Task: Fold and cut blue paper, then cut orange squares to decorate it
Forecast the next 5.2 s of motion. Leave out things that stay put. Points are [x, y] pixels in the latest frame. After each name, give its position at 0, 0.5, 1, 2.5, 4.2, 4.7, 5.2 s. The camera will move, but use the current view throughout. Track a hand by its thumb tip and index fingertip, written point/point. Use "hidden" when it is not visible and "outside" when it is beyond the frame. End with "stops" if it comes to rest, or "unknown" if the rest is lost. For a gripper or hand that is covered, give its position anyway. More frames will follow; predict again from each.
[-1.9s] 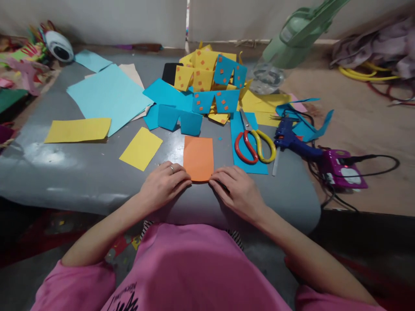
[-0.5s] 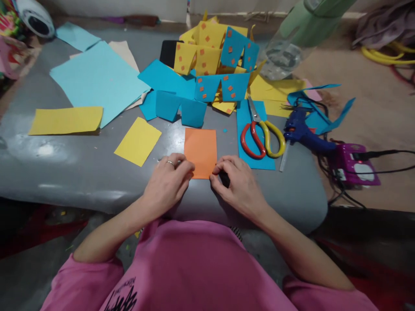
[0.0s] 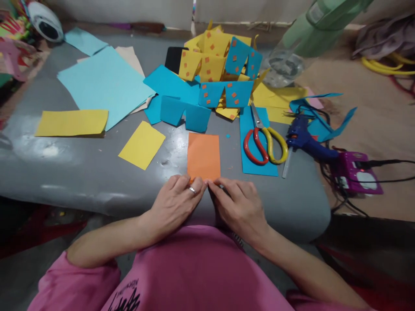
orange paper sheet: [204, 156] [204, 158] [202, 157] [203, 169] [176, 149] [172, 146] [177, 151]
red and yellow handled scissors: [261, 135] [261, 135] [261, 135] [260, 136] [257, 146] [252, 174] [249, 168]
left hand: [192, 190]/[205, 180] [170, 191]/[187, 179] [181, 191]/[197, 181] [216, 148]/[204, 154] [187, 115]/[185, 127] [175, 106]/[175, 119] [187, 117]/[187, 129]
right hand: [215, 189]/[208, 183] [215, 190]/[208, 184] [215, 192]/[207, 183] [254, 146]/[257, 139] [224, 162]/[239, 154] [245, 192]/[241, 184] [242, 189]/[238, 180]

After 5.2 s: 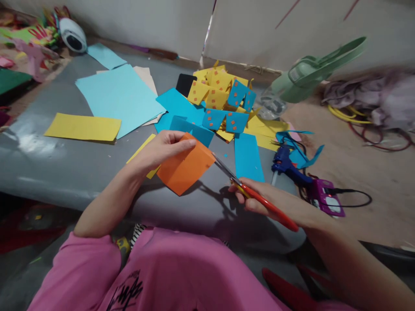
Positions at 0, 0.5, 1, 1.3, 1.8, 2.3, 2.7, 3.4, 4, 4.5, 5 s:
orange paper sheet: [185, 167] [186, 168] [187, 167] [187, 167] [187, 167] [187, 168] [186, 168] [186, 168] [188, 168] [195, 171] [194, 172]
right hand: [239, 205]/[233, 197] [234, 201]/[227, 191] [232, 200]/[227, 191] [232, 198]/[227, 191] [231, 198]/[230, 192] [230, 196]/[235, 195] [230, 198]/[235, 194] [230, 199]/[238, 196] [234, 200]/[241, 198] [231, 194]/[238, 196] [230, 196]/[237, 195]

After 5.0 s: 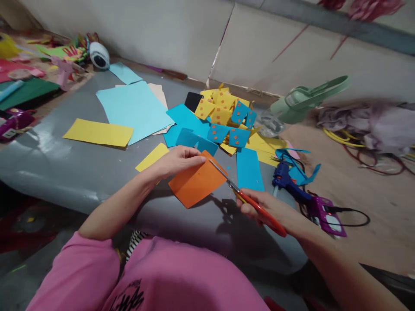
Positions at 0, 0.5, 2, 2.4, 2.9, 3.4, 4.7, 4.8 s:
orange paper sheet: [198, 181] [197, 183] [196, 189] [193, 186] [182, 167] [151, 153] stops
red and yellow handled scissors: [241, 194] [239, 193] [236, 194] [235, 193] [260, 182] [248, 183] [261, 154] [261, 154]
narrow orange paper strip: hidden hidden hidden hidden [201, 180] [201, 180] [224, 158] [224, 158]
left hand: [207, 158]/[203, 166] [210, 162]/[203, 170] [210, 165]/[202, 175] [209, 162]/[200, 169] [194, 142]/[186, 148] unknown
right hand: [233, 206]/[239, 206] [232, 205]/[236, 206] [223, 201]/[238, 206] [222, 199]/[239, 202] [250, 187]/[261, 184] [244, 185]/[253, 184] [232, 162]/[241, 161] [232, 162]/[241, 161]

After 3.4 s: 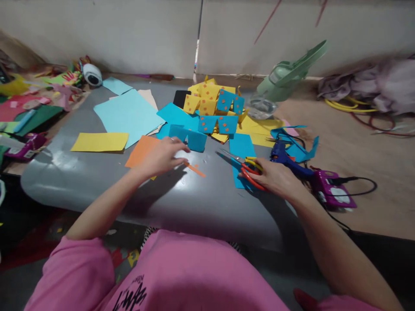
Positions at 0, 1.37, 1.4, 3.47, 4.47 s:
red and yellow handled scissors: [244, 168] [242, 135] [242, 136] [209, 160] [210, 161]
narrow orange paper strip: [196, 171] [208, 145] [208, 145] [196, 141] [195, 141]
right hand: [240, 171]/[250, 169] [216, 148]/[226, 146] [216, 147]/[227, 146] [208, 168]/[208, 175] [209, 167]/[208, 176]

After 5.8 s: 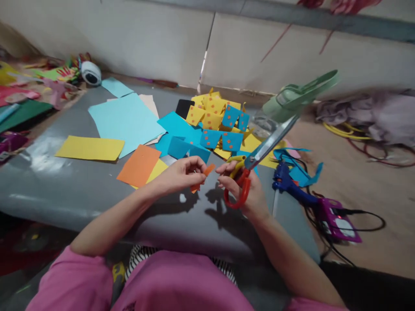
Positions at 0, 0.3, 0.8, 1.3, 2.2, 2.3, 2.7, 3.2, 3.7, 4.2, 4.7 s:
red and yellow handled scissors: [248, 166] [239, 167] [238, 171] [223, 173] [214, 178] [214, 178] [213, 177] [214, 177] [241, 165] [238, 167] [238, 168]
narrow orange paper strip: [204, 175] [206, 184] [201, 170] [193, 149] [188, 144] [187, 144] [187, 144] [187, 143] [202, 161] stops
left hand: [204, 179]/[202, 174] [205, 189]/[204, 188] [206, 164]/[199, 170] [204, 157]/[195, 161] [196, 150]/[188, 155] [196, 150]/[189, 155] [196, 150]/[187, 156] [196, 149]/[192, 154] [211, 172]/[204, 176] stops
right hand: [216, 176]/[225, 171] [210, 179]/[223, 174] [209, 179]/[220, 177] [204, 185]/[215, 178] [203, 190]/[210, 191] [204, 190]/[210, 192] [202, 190]/[212, 193] [202, 190]/[213, 191] [210, 175]/[222, 174] stops

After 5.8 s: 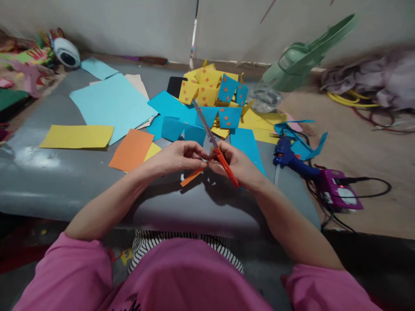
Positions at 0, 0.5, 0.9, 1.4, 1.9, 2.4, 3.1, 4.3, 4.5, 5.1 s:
narrow orange paper strip: [192, 177] [201, 147] [197, 146] [196, 118] [175, 110] [174, 106] [177, 111] [176, 110] [175, 109] [178, 112]
left hand: [208, 165]/[205, 160] [200, 131]/[192, 131] [195, 120]/[188, 127] [190, 112]/[189, 122] [187, 114]/[180, 116] [187, 117]/[182, 119] [189, 121]/[183, 123] [190, 122]/[185, 123] [190, 121]/[186, 123] [187, 118]/[183, 123]
right hand: [201, 165]/[213, 159] [200, 156]/[210, 154] [201, 156]/[207, 158] [210, 155]/[209, 154] [197, 159]/[205, 159] [199, 156]/[212, 150] [199, 155]/[214, 152] [200, 154]/[215, 153] [200, 154]/[215, 153] [205, 153]/[217, 155]

